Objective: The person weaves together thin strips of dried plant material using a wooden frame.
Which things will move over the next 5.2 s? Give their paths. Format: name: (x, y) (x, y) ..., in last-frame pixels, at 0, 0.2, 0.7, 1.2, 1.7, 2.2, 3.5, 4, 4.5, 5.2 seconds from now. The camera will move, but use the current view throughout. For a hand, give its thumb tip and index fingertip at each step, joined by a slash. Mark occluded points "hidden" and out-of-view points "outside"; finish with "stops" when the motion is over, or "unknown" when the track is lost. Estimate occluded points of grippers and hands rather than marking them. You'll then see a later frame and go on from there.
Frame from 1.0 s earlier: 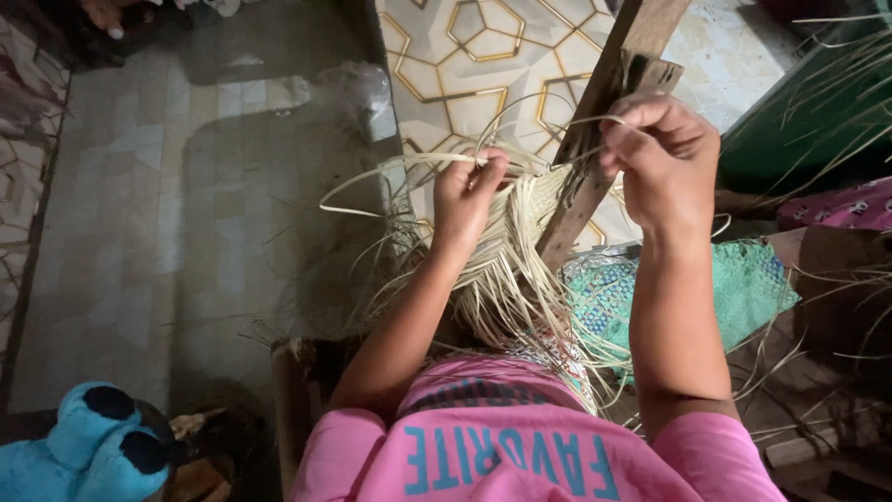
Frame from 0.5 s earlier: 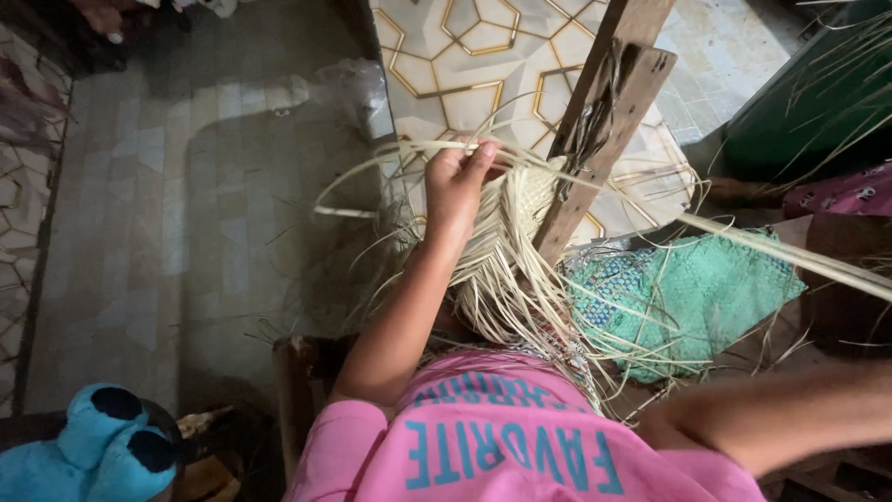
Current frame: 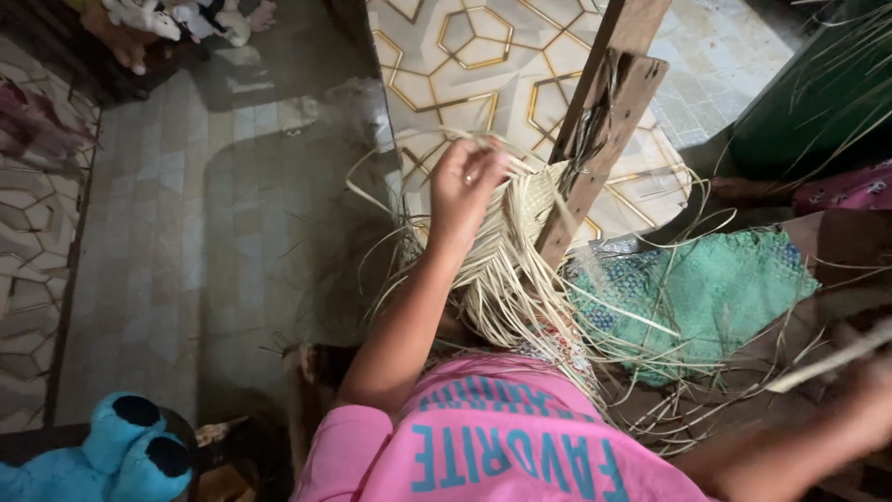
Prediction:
woven straw piece with loose strips: (510, 234) (515, 249) (475, 245) (467, 251) (470, 244) (466, 248) (469, 246) (470, 245) (477, 252) (475, 255)
wooden weaving frame: (602, 119) (602, 119) (541, 119) (523, 115) stops
left hand: (512, 163)/(497, 147) (531, 196)/(517, 177) (479, 188)/(462, 184) (478, 186)/(469, 183) (492, 178)/(477, 172) (482, 176)/(475, 169) (470, 165)/(476, 152) (476, 163)/(476, 152) (467, 165)/(475, 167) (407, 250)/(414, 249)
right hand: (828, 305)/(841, 294) (694, 238)/(712, 214) (494, 189)/(561, 112) (499, 205)/(519, 181) (501, 223)/(501, 224) (490, 186)/(493, 163) (547, 151)/(534, 135) (503, 173)/(490, 162) (488, 168)/(490, 162) (496, 157)/(501, 157)

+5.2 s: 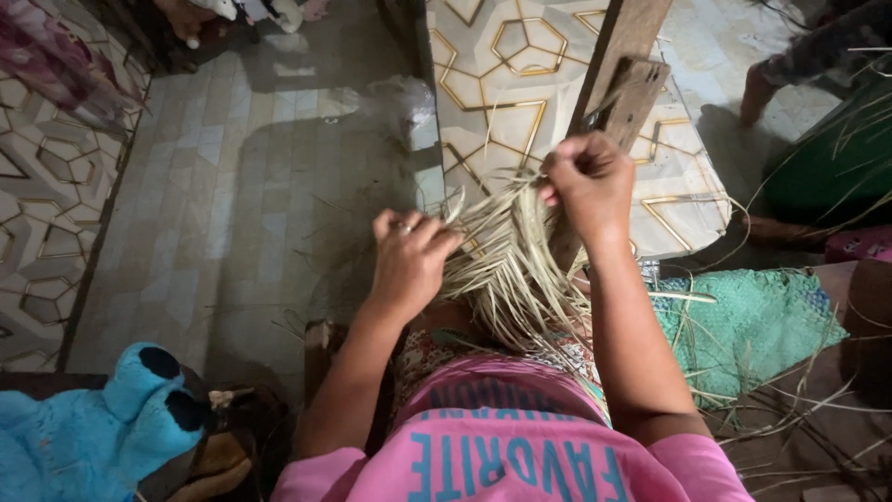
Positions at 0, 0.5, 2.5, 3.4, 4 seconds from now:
left hand: (449, 241)/(456, 241) (268, 99)/(269, 113) unknown
right hand: (550, 162)/(555, 162) (544, 183)/(536, 166) (529, 114)/(536, 123) (555, 153)/(535, 133) (529, 37)/(525, 47)

